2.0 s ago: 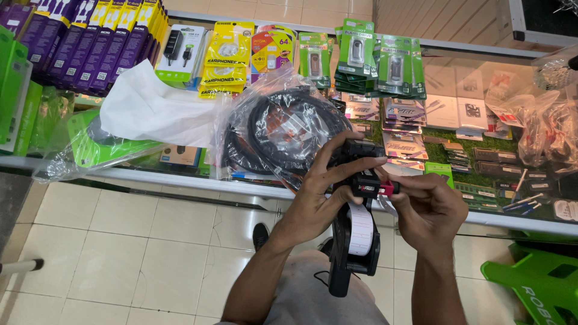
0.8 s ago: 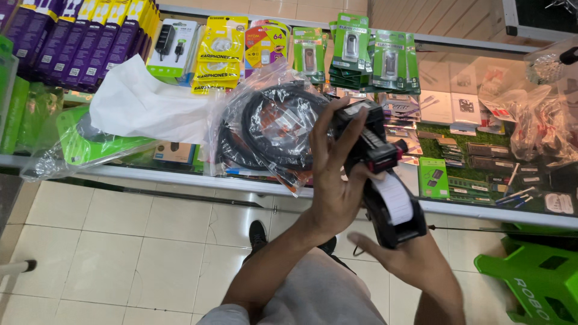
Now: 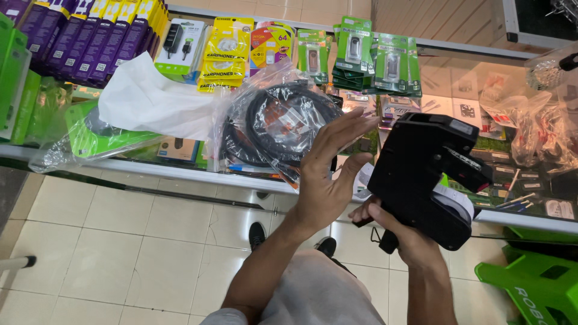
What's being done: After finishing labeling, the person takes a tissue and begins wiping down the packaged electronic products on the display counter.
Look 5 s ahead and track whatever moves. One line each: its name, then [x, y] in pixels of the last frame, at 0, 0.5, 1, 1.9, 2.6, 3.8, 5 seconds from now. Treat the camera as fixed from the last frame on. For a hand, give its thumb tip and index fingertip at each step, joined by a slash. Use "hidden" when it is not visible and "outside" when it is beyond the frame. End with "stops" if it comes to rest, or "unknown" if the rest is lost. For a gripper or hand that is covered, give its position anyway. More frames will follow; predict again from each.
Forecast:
black price label gun: [423, 179] [414, 178] [407, 182] [469, 163] [364, 123] [364, 107] [403, 127]
small white price sticker: hidden hidden hidden [369, 195] [331, 171] hidden [324, 144]
left hand: [372, 158]/[374, 128] [396, 151]/[396, 130] [383, 141]/[383, 137] [367, 194]/[357, 143] [333, 178]/[314, 148] [328, 168]/[319, 145] [308, 165]/[248, 135]
right hand: [372, 210]/[370, 224] [395, 237]/[394, 242] [385, 245]/[384, 248] [377, 196]/[397, 200] [326, 165]/[337, 164] [344, 153]/[350, 144] [344, 153]/[361, 155]

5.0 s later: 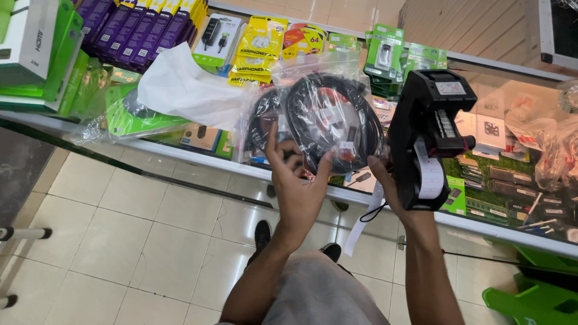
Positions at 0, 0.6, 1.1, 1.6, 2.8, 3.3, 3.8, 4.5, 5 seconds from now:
black price label gun: [426, 137] [517, 190] [563, 206] outside [458, 152] [482, 160] [521, 175] [555, 208] [534, 197]
bagged thick black coiled cable: [330, 122] [410, 133] [442, 169] [489, 138] [491, 107] stops
bagged thick black coiled cable: [271, 124] [271, 124] [271, 124] [271, 124] [286, 124] [306, 127] [411, 184] [459, 167] [433, 168]
left hand: [329, 164]/[274, 130] [395, 178]/[408, 156] [420, 228]/[395, 140] [463, 140]/[454, 118] [282, 164]/[305, 142] [314, 124]/[346, 117] [425, 156]/[450, 130] [418, 140]/[468, 123] [405, 186]/[405, 117]
right hand: [364, 158]/[380, 162] [404, 194]/[422, 173] [476, 193]/[496, 206] [522, 199]/[554, 180] [408, 172]/[402, 172] [425, 181]/[415, 154] [443, 190]/[452, 189] [478, 190]/[501, 193] [451, 197]/[466, 190]

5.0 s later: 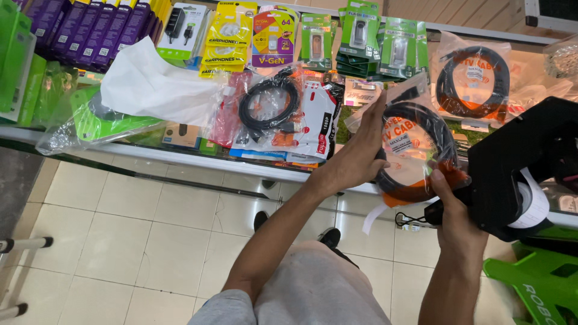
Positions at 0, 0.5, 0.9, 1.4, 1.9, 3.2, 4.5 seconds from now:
black price label gun: [519, 170] [521, 159] [521, 159] [533, 168] [512, 171] [480, 169] [494, 178]
bagged thick black coiled cable: [413, 149] [411, 145] [413, 149] [417, 146] [409, 144] [380, 161] [380, 161]
left hand: [390, 168]/[384, 97] [370, 140]/[354, 101] [382, 189]/[367, 151] [398, 178]/[375, 143] [404, 176]/[393, 147] [390, 148]/[389, 114] [402, 201]/[402, 139]
right hand: [436, 177]/[451, 168] [454, 171]/[472, 159] [456, 181]/[459, 171] [459, 186]/[470, 171] [440, 201]/[450, 185] [432, 200]/[428, 222] [414, 202]/[417, 207]

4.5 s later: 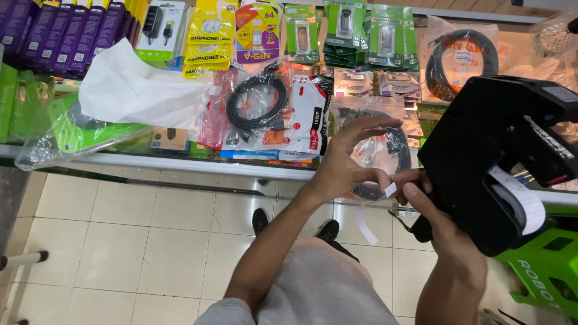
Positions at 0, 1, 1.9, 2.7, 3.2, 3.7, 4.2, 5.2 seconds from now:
black price label gun: [488, 161] [429, 144] [407, 134] [517, 144] [512, 150] [554, 174] [539, 163] [446, 128]
bagged thick black coiled cable: [375, 153] [375, 153] [375, 153] [392, 138] [407, 140] [476, 87] [470, 57] [473, 52]
small white price sticker: [390, 190] hidden hidden hidden hidden [487, 85] [474, 48] [480, 44]
left hand: [398, 190]/[394, 127] [372, 188]/[375, 160] [365, 186]/[376, 164] [383, 158]/[396, 151] [377, 160]/[362, 133] [440, 103]/[436, 93] [489, 81]/[452, 79] [278, 130]/[282, 105]
right hand: [409, 190]/[412, 195] [382, 170]/[385, 168] [383, 170]/[387, 163] [452, 151]/[444, 150] [429, 161]/[446, 163] [483, 176]/[515, 160] [464, 171]/[478, 151] [391, 153]/[392, 134]

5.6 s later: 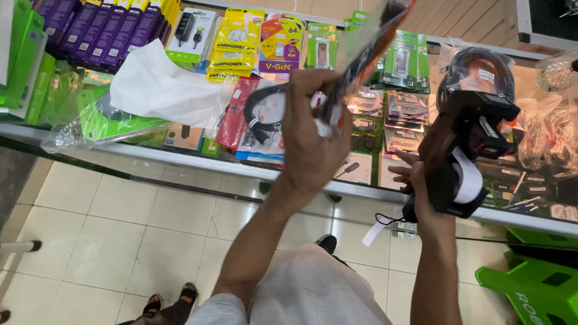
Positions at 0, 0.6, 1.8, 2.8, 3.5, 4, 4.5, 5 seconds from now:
black price label gun: [461, 153] [518, 161] [375, 186] [368, 200] [365, 193] stops
bagged thin black coiled cable: [361, 65] [423, 158] [405, 126] stops
left hand: [339, 106]/[335, 81] [397, 179]/[386, 137] [369, 168]/[366, 114] [366, 196]/[367, 117] [364, 191]/[363, 111] [362, 190]/[363, 109] stops
right hand: [419, 167]/[404, 156] [447, 173]/[471, 157] [341, 237]/[343, 241] [388, 179]/[392, 165] [390, 178]/[394, 168] [389, 184]/[399, 169] [397, 184]/[400, 173] [392, 179]/[400, 173]

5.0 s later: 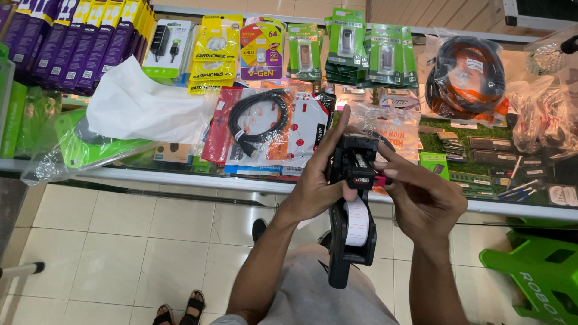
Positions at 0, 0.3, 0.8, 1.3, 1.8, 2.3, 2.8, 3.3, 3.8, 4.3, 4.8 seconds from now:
black price label gun: [354, 200] [354, 202] [351, 205] [351, 211] [356, 215] [355, 211] [352, 206] [352, 204] [352, 206] [361, 206] [423, 186]
left hand: [353, 205]/[344, 113] [354, 204]/[345, 115] [347, 210]/[342, 118] [347, 217]/[341, 123] [354, 225]/[345, 123] [352, 216]/[341, 119] [348, 213]/[338, 116] [349, 210]/[339, 115] [348, 214]/[337, 117] [359, 214]/[347, 118] [441, 192]/[416, 114]
right hand: [381, 186]/[389, 179] [382, 186]/[388, 176] [383, 191]/[388, 179] [382, 197]/[388, 187] [395, 211]/[392, 183] [388, 198]/[387, 183] [386, 192]/[386, 179] [386, 194]/[386, 183] [386, 193]/[385, 184] [397, 200]/[386, 179] [379, 215]/[378, 220]

